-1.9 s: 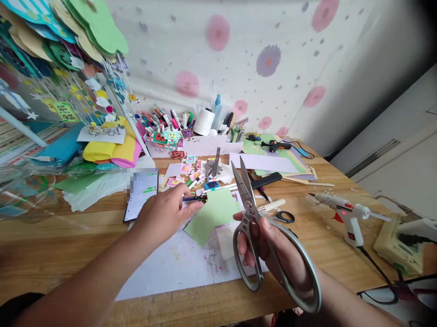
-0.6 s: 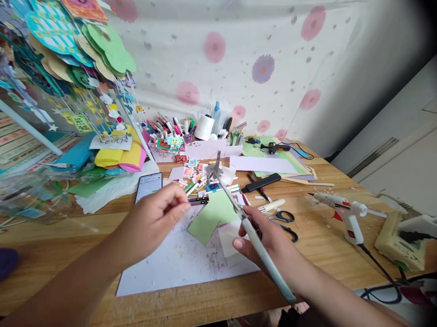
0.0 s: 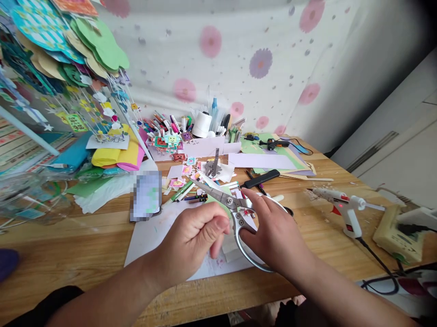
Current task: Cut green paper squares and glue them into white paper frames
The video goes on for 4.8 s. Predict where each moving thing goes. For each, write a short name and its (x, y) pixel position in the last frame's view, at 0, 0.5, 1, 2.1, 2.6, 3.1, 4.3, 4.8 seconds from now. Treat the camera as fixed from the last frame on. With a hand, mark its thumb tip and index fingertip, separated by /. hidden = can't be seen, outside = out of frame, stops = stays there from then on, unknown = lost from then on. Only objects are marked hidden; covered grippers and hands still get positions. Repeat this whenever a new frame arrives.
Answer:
large silver scissors: (238, 210) (267, 196) (269, 201) (262, 204) (263, 205) (270, 205) (243, 218) (259, 224)
left hand: (226, 220)/(228, 240) (92, 214)/(95, 222) (93, 248)/(108, 226) unknown
right hand: (251, 224)/(243, 192) (271, 210)/(269, 183) (258, 213)/(261, 187) (254, 219)/(255, 195) (256, 217)/(255, 197) (274, 210)/(265, 219) (220, 240)/(233, 211) (235, 249)/(245, 222)

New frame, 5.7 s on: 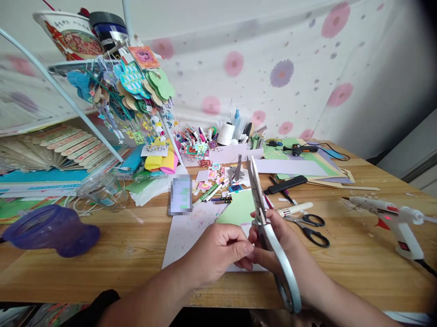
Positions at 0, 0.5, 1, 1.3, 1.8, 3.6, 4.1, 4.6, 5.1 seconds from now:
large silver scissors: (267, 231) (288, 212) (302, 208) (311, 217) (287, 204) hidden hidden (269, 230) (267, 229)
small light green paper rectangle: (231, 216) (231, 216) (231, 216) (232, 216) (245, 198) (224, 189) (222, 189) (226, 193) (230, 197)
right hand: (245, 253)/(255, 222) (268, 227)/(276, 212) (285, 222)/(284, 212) (294, 230)/(293, 221) (268, 213)/(273, 205) unknown

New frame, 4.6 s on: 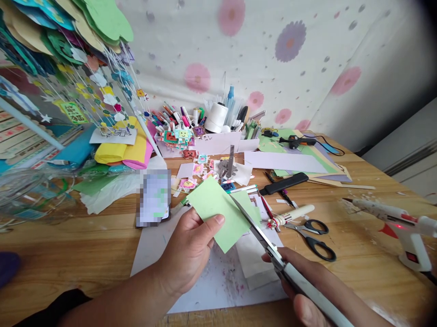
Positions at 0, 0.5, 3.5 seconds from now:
large silver scissors: (282, 266) (280, 266) (269, 224)
small light green paper rectangle: (220, 213) (225, 220) (204, 196)
left hand: (227, 215)/(227, 200) (232, 221)/(237, 207) (214, 200)/(216, 191)
right hand: (291, 304)/(260, 256) (295, 308)/(259, 258) (276, 230)/(255, 230)

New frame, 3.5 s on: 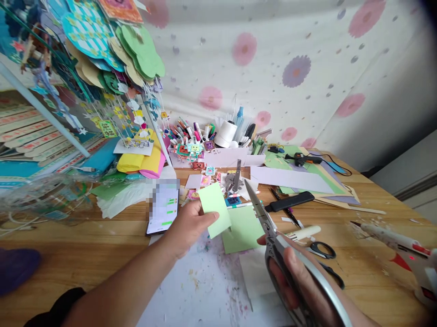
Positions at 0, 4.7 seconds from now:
small light green paper rectangle: (214, 210) (237, 238)
left hand: (223, 214)/(224, 205) (234, 238)/(227, 243)

